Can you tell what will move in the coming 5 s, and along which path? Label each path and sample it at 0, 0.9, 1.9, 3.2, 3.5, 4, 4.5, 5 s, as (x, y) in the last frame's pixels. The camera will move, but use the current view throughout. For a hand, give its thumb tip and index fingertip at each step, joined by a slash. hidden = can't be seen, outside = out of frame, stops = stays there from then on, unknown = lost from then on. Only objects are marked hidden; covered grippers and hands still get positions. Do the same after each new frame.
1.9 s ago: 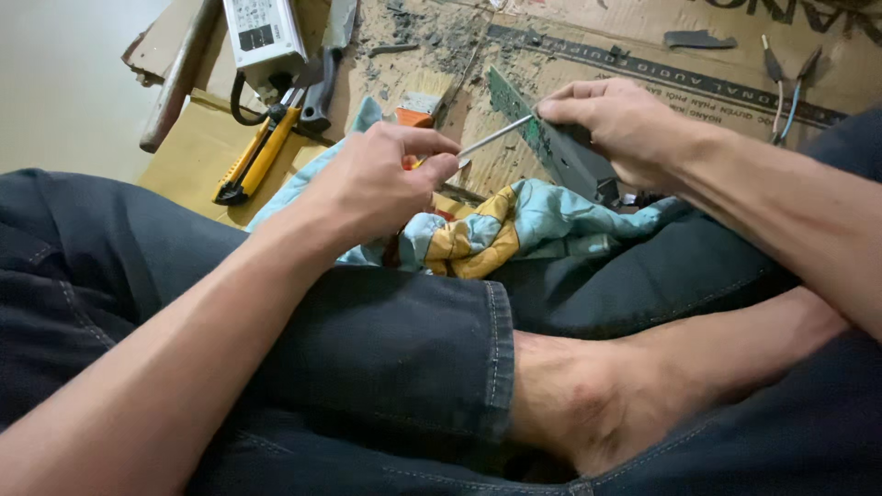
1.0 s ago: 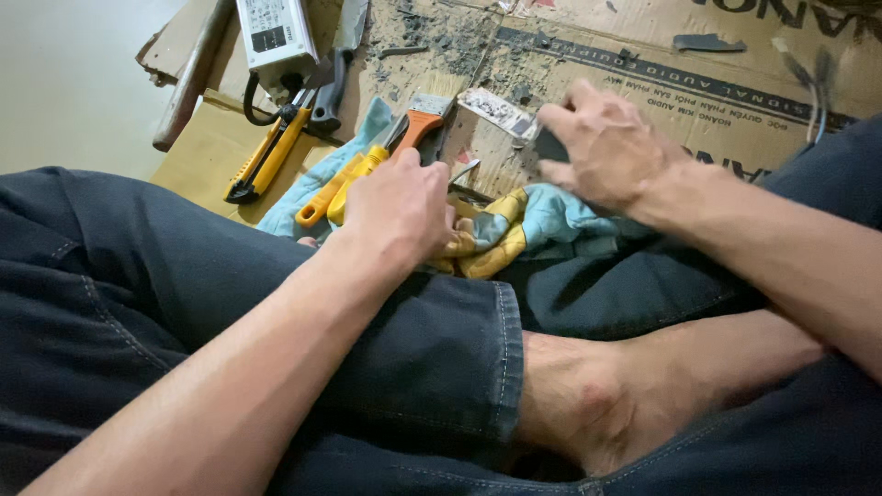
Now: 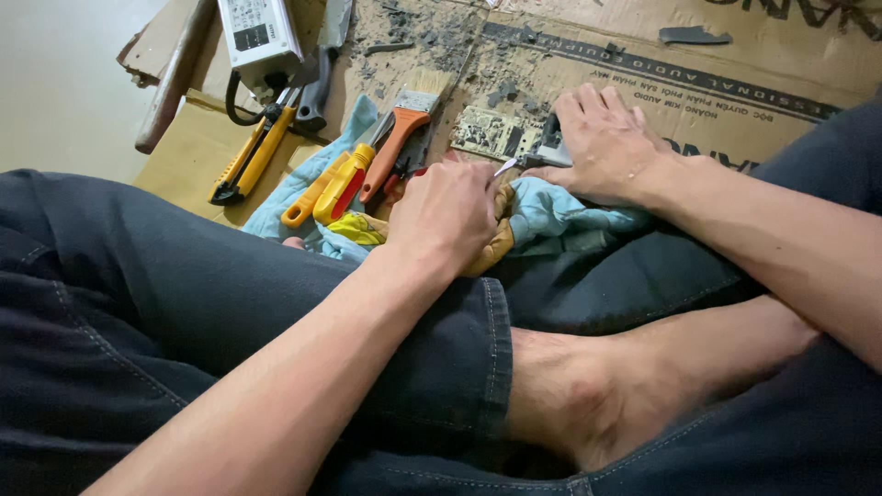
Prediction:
green circuit board with grey potting block: (531, 142) (527, 142) (518, 152) (508, 149) (501, 137) (573, 107) stops
yellow and red handled screwdriver: (356, 165) (356, 165) (356, 165) (356, 165) (367, 160) (384, 152) (434, 154) (501, 157)
wooden handled screwdriver: (496, 172) (500, 174) (495, 179) (460, 191) (434, 224) stops
left hand: (489, 187)/(485, 195) (478, 197)/(489, 195) (466, 216)/(490, 210) (446, 186)/(437, 196) (397, 165)/(378, 146) (397, 170)/(364, 168) (476, 158)/(481, 157) (505, 167)/(509, 157)
right hand: (525, 176)/(561, 119) (529, 176)/(559, 117) (530, 184)/(553, 138) (513, 168)/(515, 139) (512, 150)/(530, 149) (570, 74)/(562, 69) (560, 99)/(562, 86) (573, 77)/(563, 76)

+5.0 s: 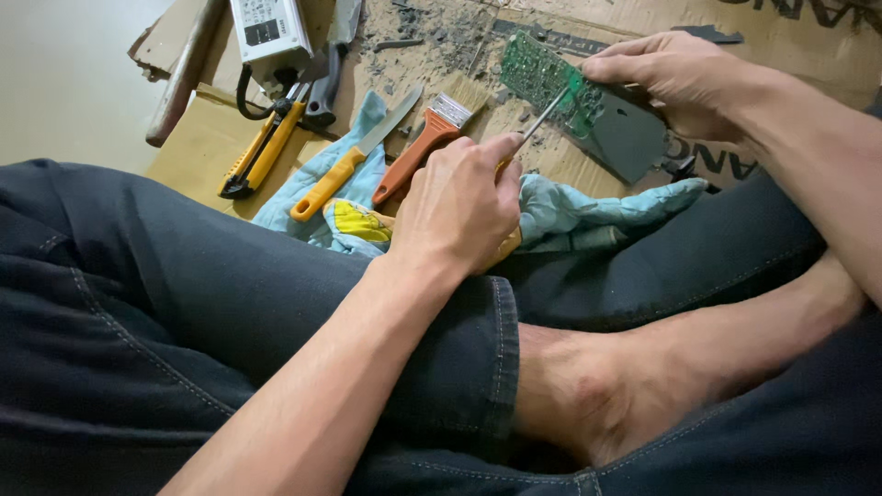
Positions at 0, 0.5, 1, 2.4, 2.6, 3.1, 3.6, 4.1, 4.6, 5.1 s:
yellow and red handled screwdriver: (513, 154) (511, 150) (500, 166) (486, 133) (502, 144) (508, 148) (465, 127) (485, 158) (485, 160) (472, 156)
left hand: (516, 164)/(519, 154) (515, 161)/(523, 135) (505, 143)/(518, 136) (476, 147)/(484, 159) (499, 153)/(497, 169) (510, 165)/(497, 171) (458, 138)/(478, 170) (486, 161)/(490, 159) (490, 165)/(487, 159) (477, 158)/(479, 163)
right hand: (584, 75)/(574, 75) (584, 73)/(568, 81) (568, 83)/(558, 96) (569, 94)/(561, 86) (569, 97)/(558, 92) (565, 98)/(554, 95) (583, 82)/(572, 83) (562, 115)/(567, 122) (564, 128)/(548, 120) (561, 124)/(568, 130)

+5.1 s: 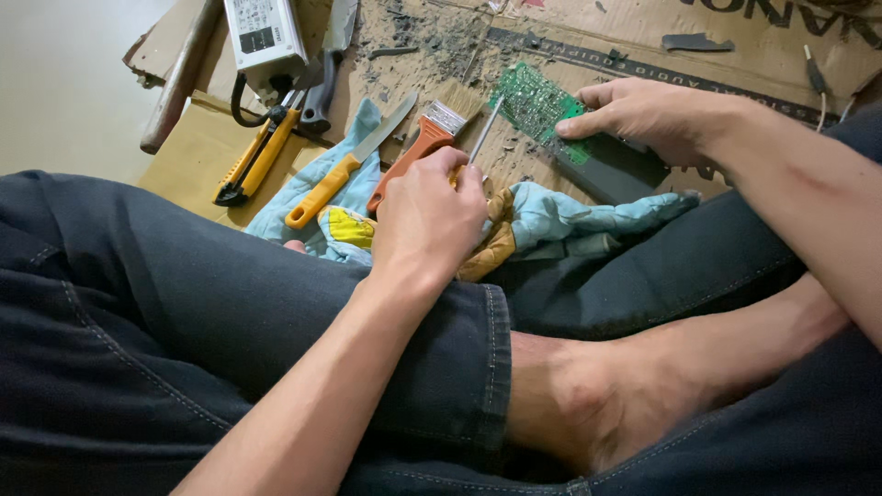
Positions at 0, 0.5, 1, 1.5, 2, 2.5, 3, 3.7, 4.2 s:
green circuit board with grey potting block: (576, 135) (575, 136) (566, 146) (564, 147) (522, 149) (531, 128) (561, 162) (583, 136) (581, 141)
yellow and red handled screwdriver: (466, 165) (464, 161) (458, 165) (456, 168) (431, 195) (459, 166) (458, 174) (469, 182) (483, 178)
left hand: (470, 167)/(474, 172) (466, 168)/(472, 169) (458, 172)/(463, 181) (462, 172)/(466, 182) (433, 170)/(439, 192) (470, 177)/(475, 178) (464, 180)/(472, 181) (480, 189)/(478, 168) (484, 194)/(492, 181)
right hand: (554, 133)/(561, 139) (546, 115)/(561, 135) (533, 126)/(554, 139) (532, 128)/(558, 144) (518, 158)/(544, 147) (501, 152)/(522, 128) (511, 138)/(511, 133) (563, 138)/(564, 117) (560, 138)/(559, 130)

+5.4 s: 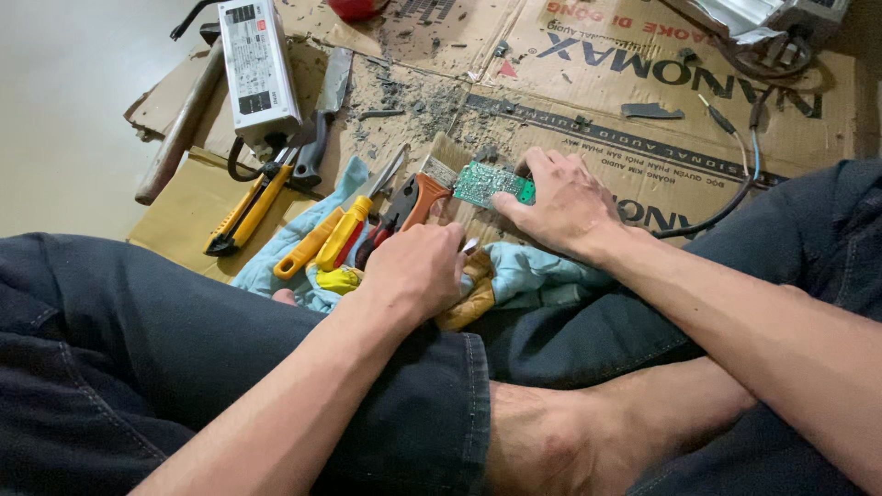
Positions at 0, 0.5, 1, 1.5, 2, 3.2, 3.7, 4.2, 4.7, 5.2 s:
green circuit board with grey potting block: (521, 190) (520, 189) (521, 191) (517, 190) (526, 195) (527, 194) (525, 188) (523, 187) (518, 197) (522, 214)
wooden handled screwdriver: (464, 249) (464, 249) (464, 249) (464, 249) (456, 259) (370, 213) stops
orange handled paintbrush: (429, 190) (430, 184) (424, 182) (410, 180) (357, 165) stops
yellow handled knife: (331, 220) (331, 220) (331, 220) (331, 220) (331, 220) (331, 220) (331, 220) (331, 220) (363, 190) (471, 203)
left hand: (462, 258)/(454, 252) (435, 230)/(421, 219) (436, 232)/(420, 220) (446, 237)/(432, 233) (462, 261)/(447, 258) (413, 218)/(396, 203) (363, 192)/(371, 184) (381, 235)/(375, 224) (370, 201)/(361, 196) (453, 209)/(444, 206)
right hand: (497, 198)/(522, 179) (499, 196)/(522, 178) (494, 195)/(522, 179) (496, 195)/(524, 183) (526, 232)/(557, 180) (523, 240)/(557, 187) (513, 230)/(554, 177) (511, 228)/(555, 183) (518, 238)/(550, 192) (518, 246)/(537, 195)

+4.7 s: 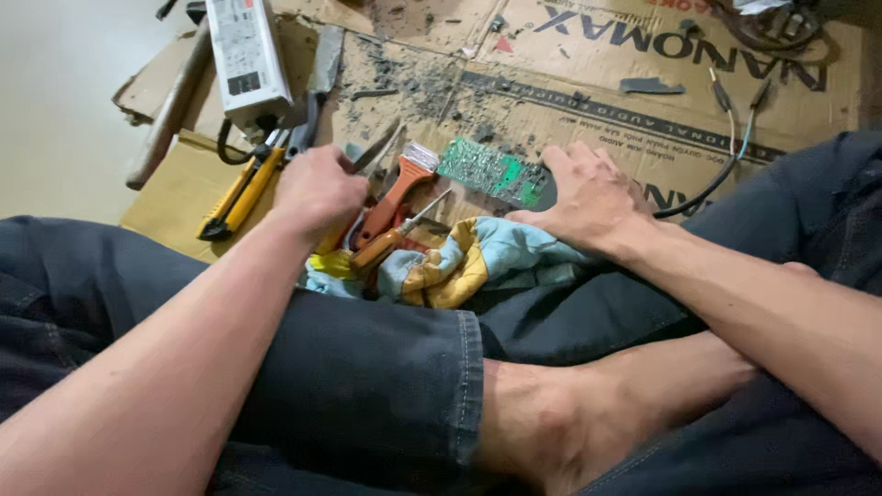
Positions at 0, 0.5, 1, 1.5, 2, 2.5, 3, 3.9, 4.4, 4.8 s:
green circuit board with grey potting block: (513, 176) (518, 194) (509, 185) (508, 184) (507, 186) (501, 186) (497, 186) (496, 186) (496, 181) (501, 180)
yellow handled knife: (351, 168) (454, 176) (398, 200) (431, 180) (347, 236) (345, 226) (351, 252) (362, 256) (365, 250) (370, 245)
left hand: (363, 182)/(353, 178) (446, 188)/(437, 186) (412, 211)/(400, 199) (430, 203)/(424, 209) (438, 200)/(431, 219) (452, 209)/(430, 231) (451, 200)/(431, 230) (454, 198)/(441, 227) (460, 198)/(451, 228) (458, 198)/(445, 224)
right hand: (513, 218)/(545, 171) (513, 227)/(533, 175) (509, 222)/(545, 178) (508, 226)/(543, 179) (500, 223)/(535, 175) (497, 222)/(538, 178) (555, 188)/(531, 172) (548, 196)/(532, 174) stops

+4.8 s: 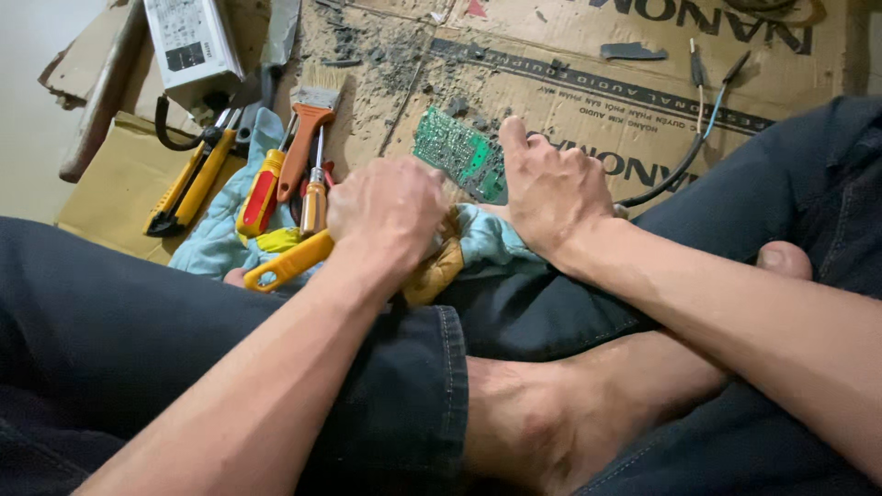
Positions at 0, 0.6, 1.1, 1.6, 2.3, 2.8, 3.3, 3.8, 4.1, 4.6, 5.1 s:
green circuit board with grey potting block: (477, 158) (478, 158) (482, 156) (486, 153) (489, 149) stops
yellow handled knife: (325, 242) (328, 241) (336, 246) (334, 237) (342, 249) (347, 257) (341, 251) (344, 254) (351, 254) (354, 260) (359, 247)
left hand: (432, 181)/(419, 208) (441, 180)/(421, 208) (443, 174)/(427, 203) (446, 175)/(423, 208) (457, 177)/(437, 208) (458, 177)/(440, 211) (445, 170)/(439, 205) (453, 172)/(439, 207) (455, 174)/(444, 208) (459, 168)/(438, 200) (477, 176)/(460, 210)
right hand: (528, 170)/(519, 148) (475, 212)/(520, 143) (480, 207)/(524, 143) (473, 199)/(523, 140) (482, 207)/(529, 136) (479, 201)/(529, 147) (478, 198)/(532, 149) stops

